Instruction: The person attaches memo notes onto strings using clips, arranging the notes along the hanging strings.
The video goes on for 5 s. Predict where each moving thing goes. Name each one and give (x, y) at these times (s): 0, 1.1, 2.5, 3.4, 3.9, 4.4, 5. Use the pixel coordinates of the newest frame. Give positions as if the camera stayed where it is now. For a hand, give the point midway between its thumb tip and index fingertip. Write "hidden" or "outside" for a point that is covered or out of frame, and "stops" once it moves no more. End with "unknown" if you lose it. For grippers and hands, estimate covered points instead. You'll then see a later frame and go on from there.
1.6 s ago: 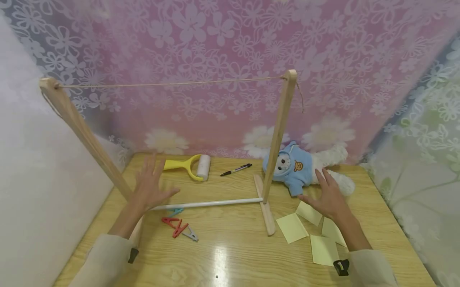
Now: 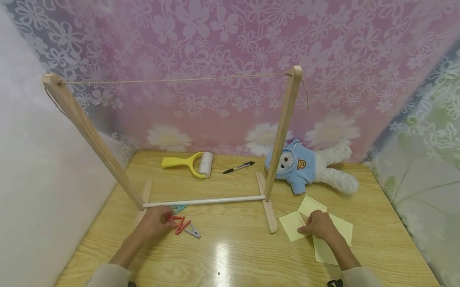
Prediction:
red clip: (175, 220) (167, 227) (214, 154) (257, 58) (252, 68) (252, 74) (253, 74)
yellow memo note: (293, 226) (298, 224) (268, 167) (245, 114) (251, 103) stops
left hand: (180, 219) (173, 230) (223, 157) (265, 57) (260, 60) (260, 69) (261, 67)
right hand: (307, 231) (313, 228) (274, 177) (254, 130) (258, 120) stops

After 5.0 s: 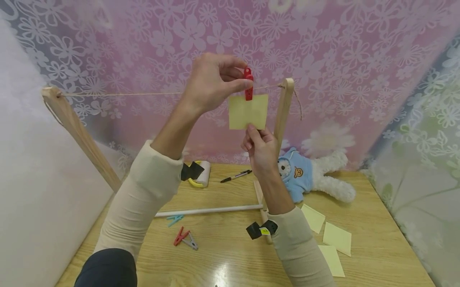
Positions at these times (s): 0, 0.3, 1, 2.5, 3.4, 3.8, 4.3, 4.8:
light blue clip: (175, 219) (175, 219) (175, 219) (175, 219) (173, 223) (170, 226) (171, 221) (184, 211)
yellow memo note: (313, 218) (313, 218) (313, 218) (310, 217) (310, 218) (311, 218) (309, 217) (298, 217)
left hand: (254, 78) (254, 79) (248, 78) (179, 218) (177, 227) (177, 227) (180, 218) (188, 203)
right hand: (253, 126) (253, 128) (251, 144) (320, 215) (322, 218) (321, 216) (322, 213) (312, 214)

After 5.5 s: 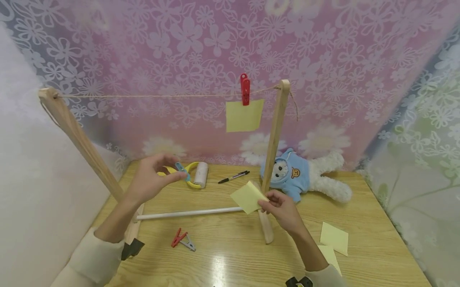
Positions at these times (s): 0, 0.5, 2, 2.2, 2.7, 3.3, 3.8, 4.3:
light blue clip: (183, 171) (188, 133) (202, 88) (203, 95) stops
yellow memo note: (249, 197) (225, 171) (205, 123) stops
left hand: (188, 169) (195, 128) (210, 79) (211, 84) (210, 86) (213, 89) stops
right hand: (265, 200) (238, 177) (218, 136) (218, 135) (218, 136) (220, 133) (220, 134) (223, 136)

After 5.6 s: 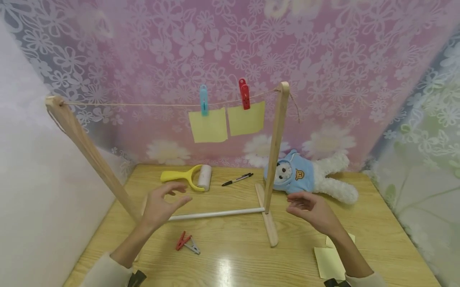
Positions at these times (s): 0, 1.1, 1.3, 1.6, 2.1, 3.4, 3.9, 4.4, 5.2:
red clip: (183, 242) (181, 239) (181, 238) (180, 235) (181, 234) (181, 203) (176, 170) (164, 135) (163, 97)
yellow memo note: (341, 242) (341, 242) (337, 239) (337, 239) (337, 239) (303, 203) (259, 191) (218, 173) (174, 147)
left hand: (193, 191) (194, 233) (193, 233) (190, 235) (191, 233) (193, 204) (187, 171) (172, 131) (165, 88)
right hand: (292, 203) (346, 228) (347, 232) (347, 234) (347, 237) (315, 207) (269, 197) (226, 181) (182, 162)

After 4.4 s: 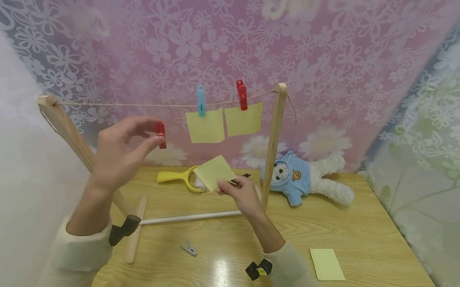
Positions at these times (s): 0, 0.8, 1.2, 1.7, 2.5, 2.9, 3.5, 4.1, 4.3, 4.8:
red clip: (161, 136) (160, 98) (160, 95) (162, 103) stops
yellow memo note: (215, 174) (171, 148) (166, 143) (167, 135) (168, 132) (168, 131) stops
left hand: (168, 132) (161, 88) (162, 85) (166, 94) (167, 101) (168, 98) (166, 96) (171, 154) (189, 178) (206, 223)
right hand: (224, 182) (179, 163) (172, 153) (172, 147) (173, 145) (175, 147) (189, 160) (257, 192) (279, 199) (313, 230)

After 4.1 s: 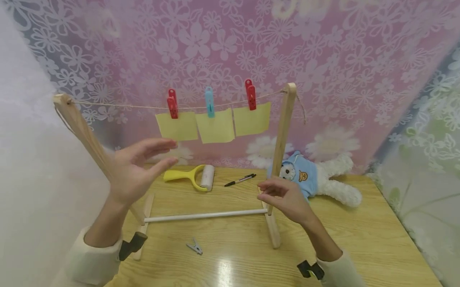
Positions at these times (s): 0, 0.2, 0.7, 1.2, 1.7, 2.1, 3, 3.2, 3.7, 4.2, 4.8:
gray clip: (195, 247) (195, 247) (195, 247) (195, 247) (195, 245) (198, 238) (195, 224) (191, 211) (174, 184) (151, 152) (127, 101)
yellow memo note: (334, 265) (334, 265) (334, 265) (334, 265) (332, 265) (334, 265) (300, 239) (285, 227) (241, 201) (195, 183) (156, 162)
left hand: (180, 152) (197, 177) (212, 222) (204, 242) (200, 245) (201, 237) (200, 215) (197, 204) (178, 177) (152, 150) (130, 97)
right hand: (264, 192) (286, 199) (320, 231) (332, 252) (335, 258) (336, 256) (306, 233) (291, 223) (250, 206) (207, 189) (170, 170)

